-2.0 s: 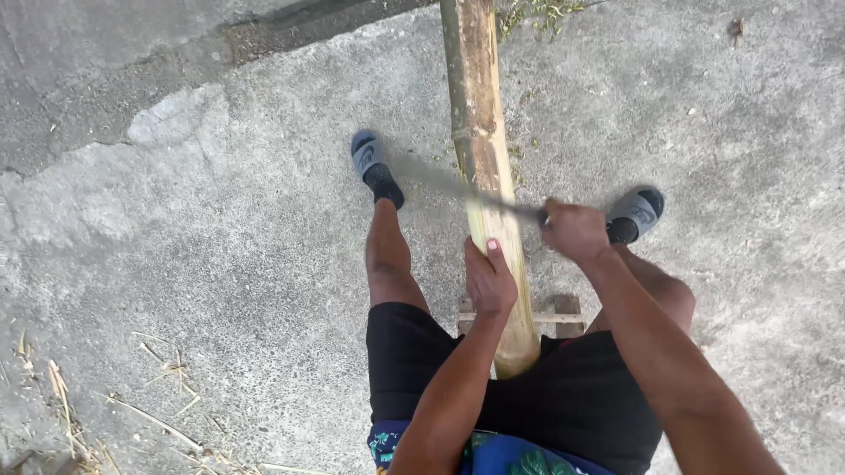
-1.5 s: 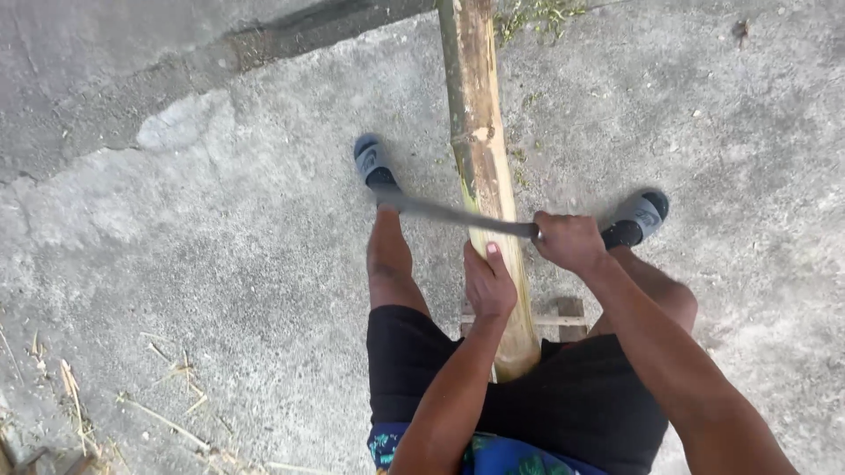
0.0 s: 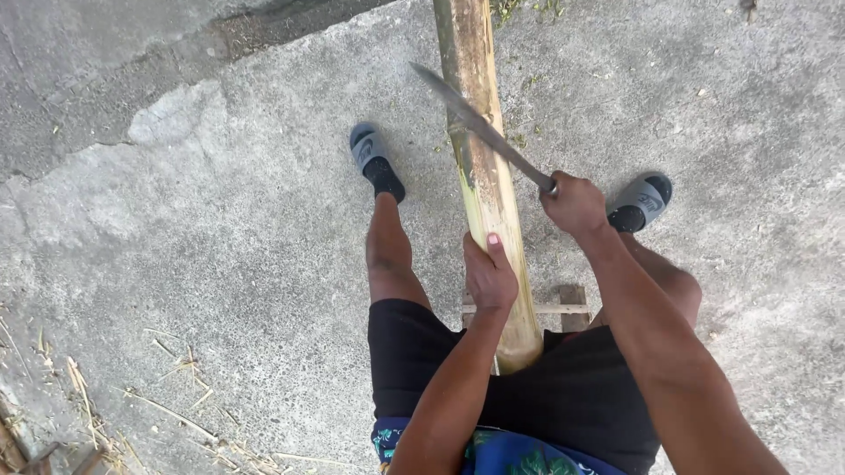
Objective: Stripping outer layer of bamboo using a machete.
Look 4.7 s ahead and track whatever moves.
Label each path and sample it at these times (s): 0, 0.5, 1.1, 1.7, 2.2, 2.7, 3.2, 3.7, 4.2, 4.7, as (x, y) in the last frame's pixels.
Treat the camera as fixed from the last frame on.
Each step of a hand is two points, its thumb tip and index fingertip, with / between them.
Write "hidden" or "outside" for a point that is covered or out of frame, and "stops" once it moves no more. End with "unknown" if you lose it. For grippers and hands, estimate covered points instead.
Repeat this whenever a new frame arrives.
machete with dark handle: (496, 141) (502, 151) (495, 135) (494, 143) (532, 134) (496, 221) (503, 249) (499, 218) (494, 145) (505, 213)
left hand: (492, 235)/(479, 231) (493, 235)/(480, 231) (493, 236)/(475, 229) (493, 235)/(473, 228) (491, 236)/(475, 232) (485, 250)/(459, 237) (444, 254)/(430, 247) (434, 222)/(422, 226) (416, 154)/(407, 157) (427, 214)/(421, 217)
right hand: (536, 203)/(543, 204) (535, 206)/(541, 204) (531, 197)/(539, 196) (539, 198)/(548, 199) (545, 201)/(554, 201) (550, 258)/(566, 257) (545, 238)/(564, 240) (540, 199)/(560, 210) (546, 121)/(566, 142) (547, 184)/(568, 202)

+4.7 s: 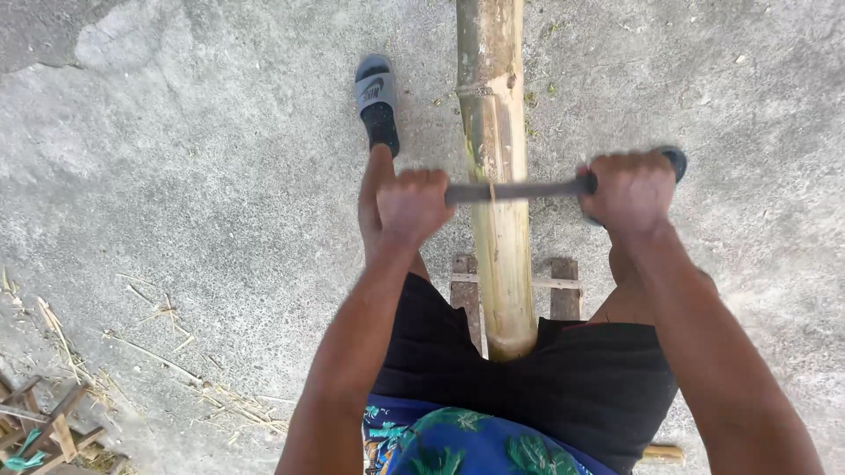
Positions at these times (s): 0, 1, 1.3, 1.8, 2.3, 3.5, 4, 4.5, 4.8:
machete with dark handle: (531, 190) (523, 205) (524, 204) (523, 110) (524, 208) (528, 166) (527, 191) (530, 166) (538, 91)
left hand: (442, 184)/(434, 187) (435, 195)/(431, 203) (440, 198)/(433, 205) (428, 102)/(424, 100) (445, 201)/(435, 206) (435, 161)/(428, 166) (435, 180)/(432, 182) (438, 157)/(428, 166) (430, 93)/(428, 92)
right hand: (582, 160)/(602, 183) (574, 181)/(590, 199) (572, 185)/(588, 199) (586, 102)/(598, 120) (573, 195)/(590, 206) (595, 136)/(612, 159) (591, 169)/(604, 190) (596, 143)/(610, 159) (626, 80)/(633, 99)

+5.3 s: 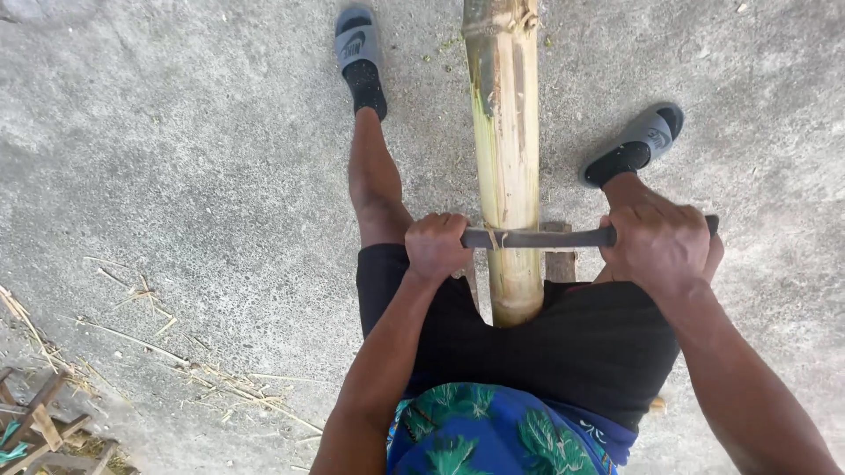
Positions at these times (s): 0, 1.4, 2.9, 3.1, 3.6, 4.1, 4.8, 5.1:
machete with dark handle: (552, 239) (547, 55) (525, 124) (524, 204) (525, 53) (527, 190) (520, 179) (516, 111)
left hand: (465, 222)/(456, 232) (441, 53)/(426, 68) (438, 119)/(438, 121) (445, 196)/(439, 198) (423, 53)/(423, 54) (439, 188)/(438, 195) (430, 177)/(432, 178) (421, 108)/(421, 110)
right hand: (608, 219)/(625, 228) (625, 47)/(642, 65) (578, 115)/(592, 127) (568, 176)/(588, 189) (584, 46)/(597, 63) (571, 165)/(583, 176) (569, 159)/(576, 169) (576, 95)/(576, 109)

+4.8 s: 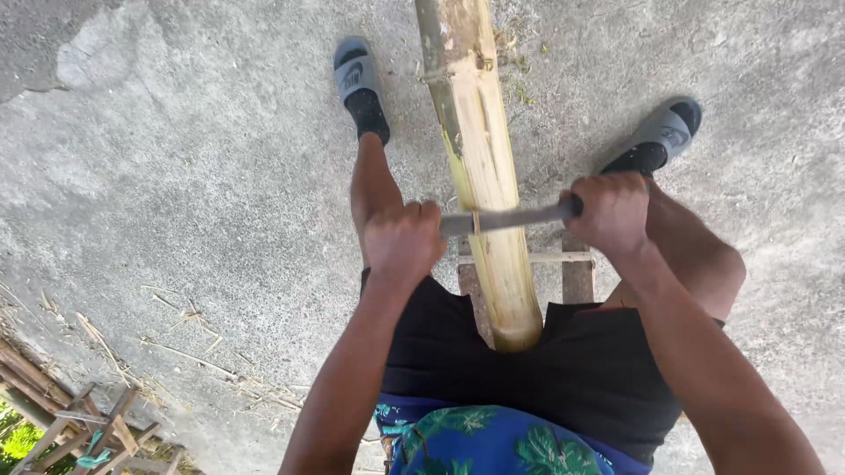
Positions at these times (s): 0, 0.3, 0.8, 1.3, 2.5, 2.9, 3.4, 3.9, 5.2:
machete with dark handle: (515, 218) (506, 150) (517, 208) (508, 98) (515, 181) (517, 127) (536, 225) (526, 131) (545, 197)
left hand: (424, 223)/(424, 225) (408, 159)/(408, 162) (425, 210)/(425, 218) (404, 107)/(404, 104) (428, 185)/(427, 194) (423, 135)/(416, 137) (448, 225)/(443, 225) (432, 147)/(425, 154) (453, 193)/(446, 206)
right hand: (568, 190)/(576, 200) (571, 124)/(573, 137) (566, 185)/(575, 194) (576, 85)/(584, 100) (568, 155)/(572, 169) (587, 110)/(594, 129) (591, 187)/(619, 209) (603, 102)/(627, 121) (595, 178)/(647, 187)

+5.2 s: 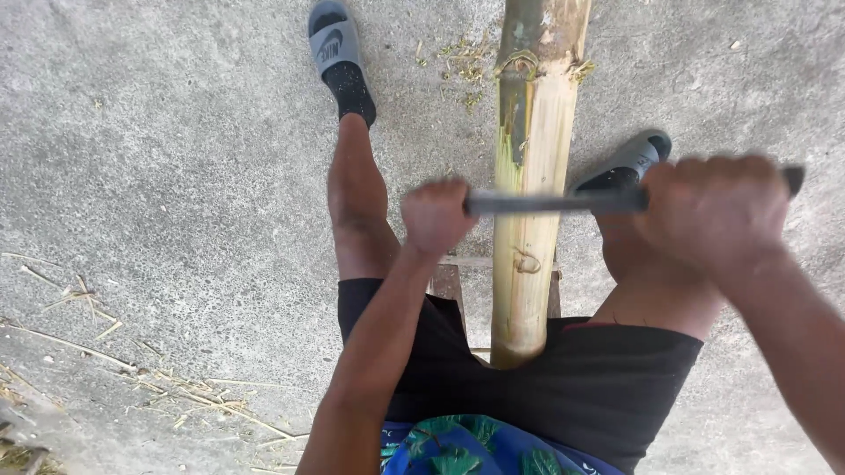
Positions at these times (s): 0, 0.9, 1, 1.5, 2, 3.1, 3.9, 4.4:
machete with dark handle: (574, 202) (566, 161) (573, 163) (560, 153) (557, 141) (557, 100) (507, 162) (522, 113)
left hand: (466, 187)/(458, 200) (578, 286)/(571, 278) (580, 262)/(566, 263) (574, 266)/(556, 261) (573, 267)/(553, 263) (580, 269)/(564, 266) stops
right hand: (634, 189)/(688, 204) (642, 203)/(670, 197) (643, 198)/(668, 193) (629, 190)/(645, 188) (615, 176)/(632, 178) (577, 179)/(586, 176) (571, 172)/(579, 170) (571, 157)/(580, 160)

